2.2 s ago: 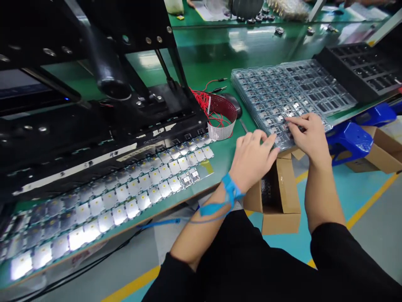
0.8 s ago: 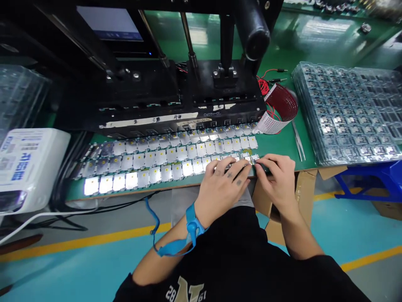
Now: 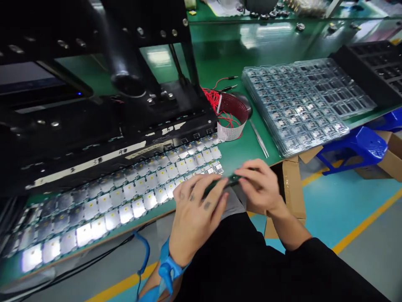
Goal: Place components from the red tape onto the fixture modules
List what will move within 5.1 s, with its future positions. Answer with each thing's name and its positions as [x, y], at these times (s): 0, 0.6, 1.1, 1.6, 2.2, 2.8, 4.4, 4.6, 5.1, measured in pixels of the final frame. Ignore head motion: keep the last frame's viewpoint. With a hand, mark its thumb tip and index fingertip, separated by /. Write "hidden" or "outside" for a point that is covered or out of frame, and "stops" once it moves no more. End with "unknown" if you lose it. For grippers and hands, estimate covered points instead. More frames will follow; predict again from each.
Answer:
red perforated tape sheet with white backing: [232, 116] [232, 116] [232, 116] [232, 116] [232, 116] [232, 116] [241, 205] [174, 254] [169, 283]
metal tweezers: [259, 138] [259, 138] [259, 138] [259, 138] [259, 138] [259, 138] [268, 175] [208, 203] [204, 208]
small square circuit module: hidden hidden hidden [218, 154] [225, 161] [226, 162] [185, 191] stops
small square circuit module: hidden hidden [308, 117] [228, 164] [229, 161] [229, 162] [192, 187] stops
left hand: [225, 192]/[229, 179] [287, 124]/[280, 122] [279, 131]/[280, 125] [226, 163]/[229, 157] [233, 185]/[234, 171] [233, 186]/[233, 171] [196, 251]/[178, 180] [182, 239]/[173, 200] [198, 213]/[194, 203]
right hand: [243, 175]/[236, 168] [298, 120]/[294, 113] [306, 123]/[312, 110] [236, 163]/[232, 156] [239, 163]/[233, 159] [238, 166]/[231, 161] [233, 185]/[256, 183] [202, 208]/[221, 209] [233, 212]/[222, 193]

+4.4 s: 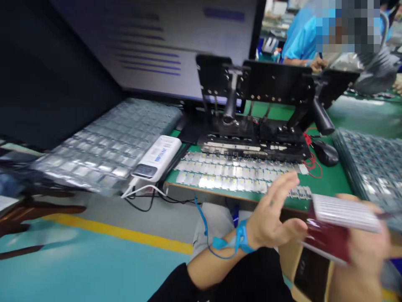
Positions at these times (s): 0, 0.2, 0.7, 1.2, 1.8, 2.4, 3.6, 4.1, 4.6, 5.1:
red perforated tape sheet with white backing: [336, 228] [279, 227] [268, 241] [267, 240] [271, 238] [266, 239] [251, 232] [254, 232] [264, 225] [266, 223]
metal tweezers: [386, 215] [310, 210] [350, 208] [331, 214] [331, 217] [329, 194] [299, 174] [311, 176] [324, 190] [330, 196]
left hand: [310, 233]/[301, 182] [293, 220]/[290, 192] [279, 215]/[280, 205] [275, 218]/[279, 212] [279, 220]/[282, 214] [272, 217]/[277, 208] [264, 205]/[270, 206] [264, 208]/[269, 208] [275, 190]/[281, 188] [280, 201]/[278, 193]
right hand: [314, 212]/[338, 223] [281, 214]/[292, 225] [328, 230]/[325, 208] [303, 219]/[321, 214] [305, 223]/[324, 218] [303, 191]/[314, 194] [275, 181]/[285, 176] [287, 177]/[298, 177] [320, 190]/[320, 188] [307, 195]/[318, 196]

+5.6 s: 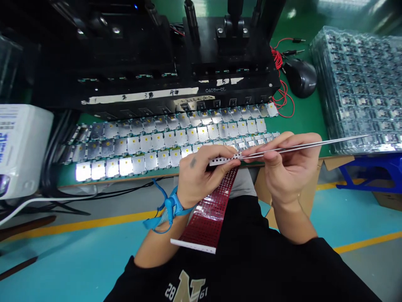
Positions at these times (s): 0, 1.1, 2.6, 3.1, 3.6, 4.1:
red perforated tape sheet with white backing: [209, 213] [221, 204] [223, 204] [223, 206] [223, 205] [209, 208]
metal tweezers: [303, 146] [280, 109] [279, 113] [280, 119] [281, 118] [321, 153]
left hand: [240, 162]/[232, 156] [239, 165]/[249, 165] [239, 164]/[249, 161] [237, 165]/[249, 161] [237, 164]/[249, 161] [234, 166]/[237, 160]
right hand: [262, 153]/[283, 149] [248, 124]/[260, 119] [243, 130]/[259, 125] [244, 135]/[259, 128] [246, 133]/[261, 127] [278, 162]/[294, 152]

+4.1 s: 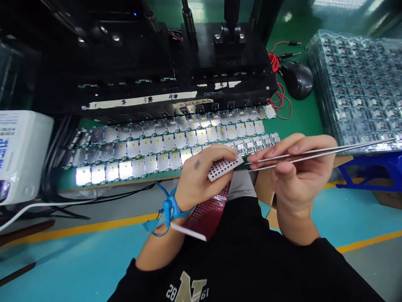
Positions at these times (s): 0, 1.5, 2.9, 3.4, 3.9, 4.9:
red perforated tape sheet with white backing: [209, 210] [205, 217] [228, 208] [231, 205] [230, 206] [226, 211]
metal tweezers: [317, 154] [302, 152] [291, 112] [290, 113] [292, 123] [301, 139]
left hand: [233, 167]/[236, 161] [242, 170]/[237, 165] [251, 170]/[248, 165] [250, 168]/[246, 166] [250, 168]/[246, 167] [248, 172]/[243, 167]
right hand: [275, 164]/[292, 153] [257, 162]/[277, 158] [258, 123]/[272, 121] [256, 127]/[270, 123] [254, 137]/[268, 130] [263, 165]/[267, 166]

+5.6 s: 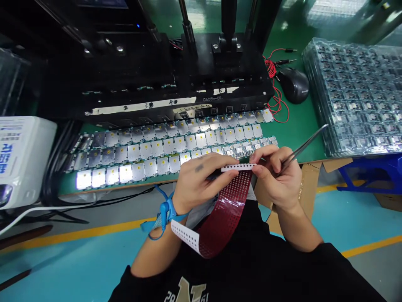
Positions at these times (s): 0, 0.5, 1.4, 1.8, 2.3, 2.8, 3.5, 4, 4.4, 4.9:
red perforated tape sheet with white backing: [223, 218] [234, 223] [226, 224] [223, 232] [232, 228] [233, 229] [232, 205] [231, 209] [228, 210] [230, 212]
metal tweezers: [300, 149] [297, 159] [299, 159] [291, 152] [297, 149] [304, 156] [315, 133] [296, 150] [294, 151] [321, 128]
right hand: [250, 169]/[274, 175] [243, 173]/[269, 180] [241, 176]/[267, 182] [238, 178]/[265, 177] [243, 172]/[270, 176] [247, 173]/[274, 176] [285, 157]/[274, 154] [247, 169]/[261, 159] [247, 168]/[261, 160] [282, 135]/[289, 138]

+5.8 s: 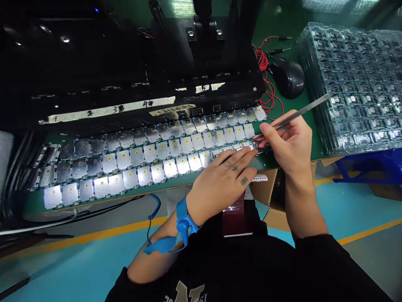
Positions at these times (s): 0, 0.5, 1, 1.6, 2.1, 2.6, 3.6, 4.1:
red perforated tape sheet with white backing: [235, 216] [235, 215] [237, 214] [235, 232] [201, 247] [202, 241] [219, 240] [241, 221]
metal tweezers: [293, 117] [294, 121] [294, 125] [311, 175] [297, 174] [311, 175] [322, 122] [303, 113]
left hand: [249, 175]/[250, 173] [250, 175]/[251, 173] [249, 176]/[251, 173] [244, 178]/[249, 175] [234, 193]/[238, 183] [238, 187]/[241, 185] [248, 181]/[253, 181] [258, 174]/[257, 172]
right hand: [259, 124]/[270, 129] [256, 135]/[269, 133] [258, 135]/[269, 133] [263, 184]/[284, 176] [261, 185]/[278, 175] [262, 182]/[285, 175] [287, 124]/[301, 126] [273, 121]/[283, 121]

